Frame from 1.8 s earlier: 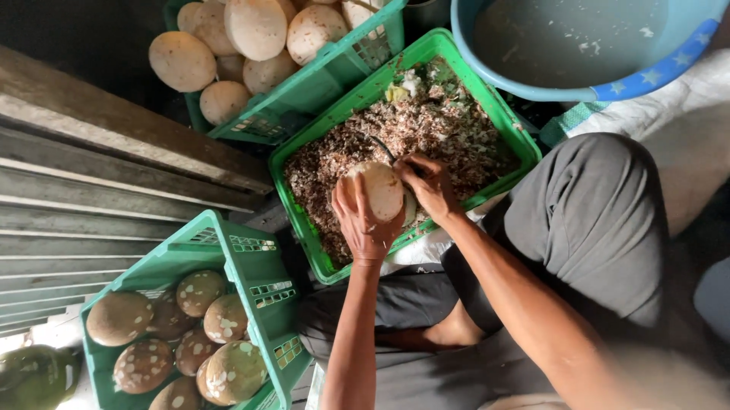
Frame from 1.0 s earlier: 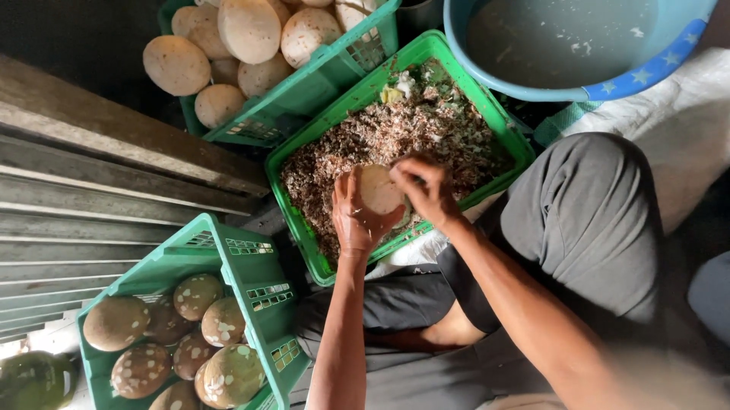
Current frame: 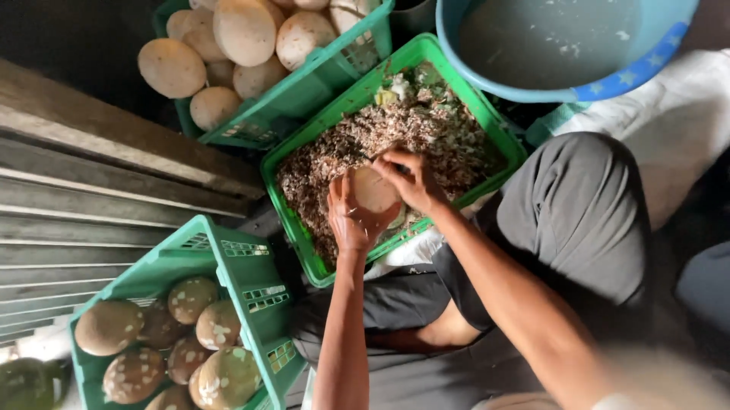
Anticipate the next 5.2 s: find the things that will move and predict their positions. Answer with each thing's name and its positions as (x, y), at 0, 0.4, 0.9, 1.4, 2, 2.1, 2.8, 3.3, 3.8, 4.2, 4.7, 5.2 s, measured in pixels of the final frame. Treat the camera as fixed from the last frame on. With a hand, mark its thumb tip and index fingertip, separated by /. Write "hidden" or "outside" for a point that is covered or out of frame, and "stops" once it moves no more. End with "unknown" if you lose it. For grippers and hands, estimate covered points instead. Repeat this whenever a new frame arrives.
pale peeled coconut: (373, 191) (377, 195) (375, 195) (376, 193) (376, 190) (376, 189) (377, 190) (372, 192) (372, 187) (372, 192) (368, 189) (365, 175)
dark curved peeling knife: (384, 163) (384, 164) (391, 159) (404, 144) (388, 161) (384, 162) (407, 145) (375, 179) (386, 175) (389, 164) (372, 170) (314, 223)
left hand: (396, 209)/(354, 166) (400, 214)/(357, 171) (398, 217)/(356, 168) (400, 212)/(357, 163) (402, 206)/(351, 165) (393, 212)/(352, 165) (408, 207)/(356, 164) (402, 198)/(353, 166) (403, 194)/(351, 171) (399, 200)/(354, 173) (399, 193)/(357, 169) (398, 188)/(352, 164)
right hand: (366, 163)/(369, 156) (376, 166)/(379, 165) (385, 159)/(389, 159) (407, 148)/(405, 147) (381, 161)/(379, 157) (377, 176)/(376, 175) (406, 147)/(407, 144) (376, 180)/(372, 182) (380, 179)/(378, 177) (389, 167)/(387, 163) (375, 170)/(372, 169) (332, 221)/(330, 220)

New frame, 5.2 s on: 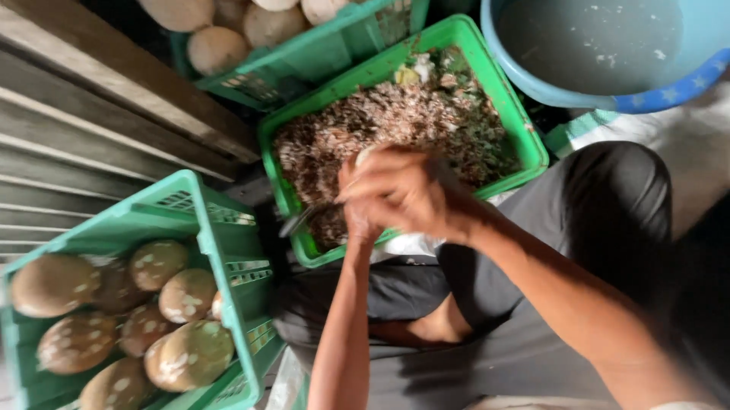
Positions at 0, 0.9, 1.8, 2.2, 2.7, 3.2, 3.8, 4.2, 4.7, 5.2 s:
pale peeled coconut: (372, 163) (374, 179) (378, 177) (377, 181) (385, 186) (378, 191) stops
dark curved peeling knife: (333, 205) hidden (370, 183) (381, 163) (399, 155) (376, 182) (362, 200) (398, 161) (370, 177) (387, 167)
left hand: (408, 179)/(357, 150) (405, 196)/(354, 159) (417, 193)/(361, 157) (412, 193)/(360, 160) (413, 209)/(366, 156) (412, 204)/(362, 162) (412, 196)/(363, 163) stops
right hand: (354, 205)/(351, 204) (399, 230)/(391, 223) (375, 186)/(375, 182) (383, 166)/(383, 169) (412, 154)/(402, 160) (377, 209)/(384, 184) (364, 197)/(367, 194) (398, 166)/(397, 165) (375, 182)/(381, 175) (387, 175)/(387, 171)

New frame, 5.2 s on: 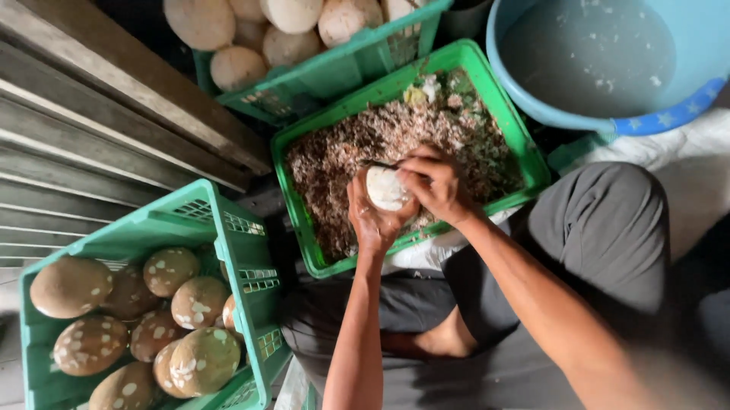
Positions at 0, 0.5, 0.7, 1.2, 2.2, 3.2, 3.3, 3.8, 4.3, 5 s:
dark curved peeling knife: (398, 167) (409, 159) (404, 166) (404, 164) (404, 162) (401, 163) (402, 163) (364, 195) (367, 196) (407, 174)
left hand: (422, 199)/(373, 162) (418, 209)/(376, 147) (416, 192)/(372, 155) (415, 194)/(370, 157) (410, 192)/(357, 168) (415, 217)/(370, 159) (420, 210)/(354, 162) (413, 204)/(381, 174) (409, 199)/(375, 170) (415, 201)/(372, 172)
right hand: (397, 175)/(397, 171) (405, 159)/(407, 164) (399, 166)/(397, 172) (402, 169)/(404, 167) (404, 169)/(407, 167) (397, 169)/(404, 164) (399, 165)/(405, 159) (365, 194)/(368, 192) (370, 195)/(372, 193) (394, 176)/(396, 177)

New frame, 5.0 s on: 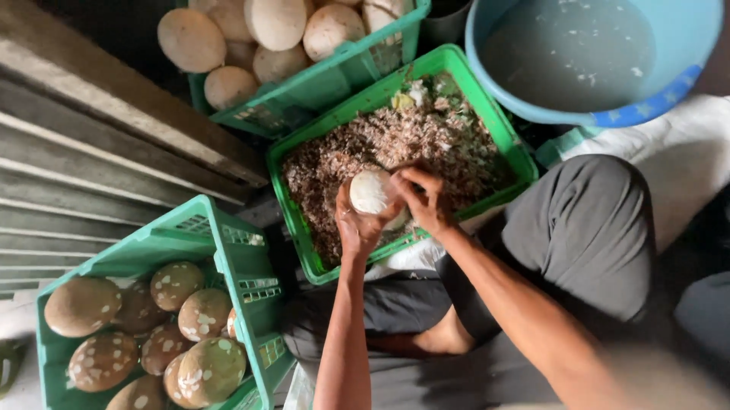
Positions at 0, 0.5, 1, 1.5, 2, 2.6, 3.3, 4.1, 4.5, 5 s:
pale peeled coconut: (373, 192) (383, 208) (380, 200) (378, 204) (376, 198) (379, 204) (378, 201) (383, 199) (377, 196) (374, 194)
dark curved peeling knife: (399, 178) (391, 173) (396, 172) (398, 174) (358, 196) (391, 175) (378, 179) (385, 160) (369, 184) (392, 167)
left hand: (407, 204)/(365, 177) (396, 238)/(379, 177) (407, 212)/(357, 179) (410, 228)/(349, 177) (382, 218)/(356, 176) (409, 219)/(355, 181) (410, 217)/(358, 178) (410, 219)/(360, 177) (406, 213)/(356, 173) (403, 215)/(349, 174)
right hand: (386, 181)/(389, 181) (399, 182)/(394, 168) (400, 170)/(398, 168) (394, 173)/(393, 175) (358, 193)/(362, 195) (385, 179)/(385, 178) (382, 182)/(384, 183) (367, 170)/(368, 171) (368, 180)/(369, 179) (386, 168)/(388, 165)

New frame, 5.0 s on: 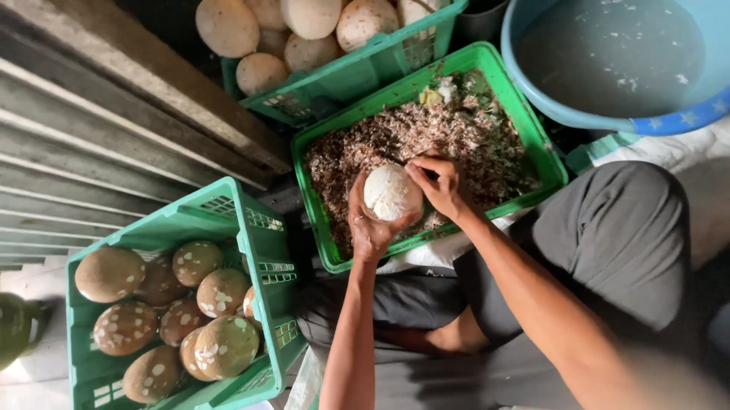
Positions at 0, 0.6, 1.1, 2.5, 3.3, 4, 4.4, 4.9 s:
dark curved peeling knife: (409, 166) (386, 171) (402, 169) (413, 159) (409, 166) (423, 152) (398, 177) (417, 164)
left hand: (419, 215)/(366, 172) (419, 214)/(373, 177) (421, 212)/(371, 174) (421, 222)/(368, 163) (412, 231)/(377, 172) (406, 230)/(386, 171) (406, 223)/(383, 172) (414, 224)/(384, 167)
right hand: (403, 167)/(406, 164) (387, 172)/(387, 170) (400, 177)/(399, 175) (409, 165)/(417, 160) (401, 166)/(401, 168) (419, 154)/(417, 156) (395, 177)/(394, 180) (410, 163)/(409, 167)

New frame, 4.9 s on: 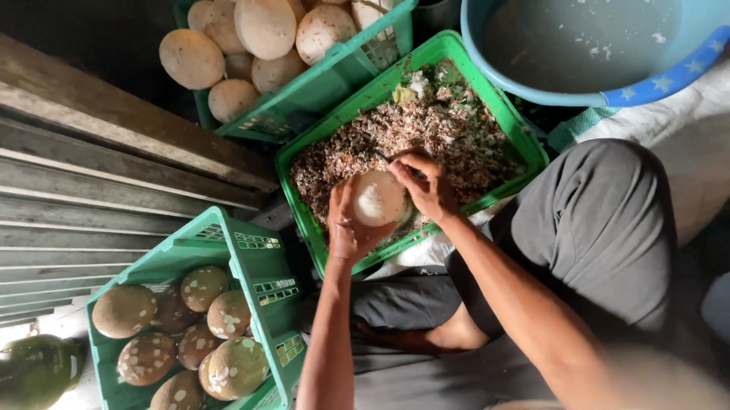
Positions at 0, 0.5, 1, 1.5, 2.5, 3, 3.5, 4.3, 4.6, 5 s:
dark curved peeling knife: (395, 163) (394, 161) (392, 160) (396, 160) (353, 202) (390, 146) (394, 151) (381, 173) (369, 198) (370, 183)
left hand: (398, 224)/(361, 171) (410, 217)/(350, 188) (406, 215)/(340, 168) (404, 203)/(355, 167) (406, 201)/(346, 173) (401, 205)/(360, 175) (408, 194)/(358, 155) (404, 210)/(368, 162) (385, 200)/(363, 160) (405, 204)/(365, 165)
right hand: (387, 163)/(387, 167) (390, 165)/(394, 167) (390, 166)/(390, 165) (394, 162)/(391, 164) (351, 198)/(361, 196) (387, 148)/(386, 152) (388, 152)/(389, 155) (385, 175)/(383, 173) (374, 197)/(375, 193) (376, 185)/(377, 184)

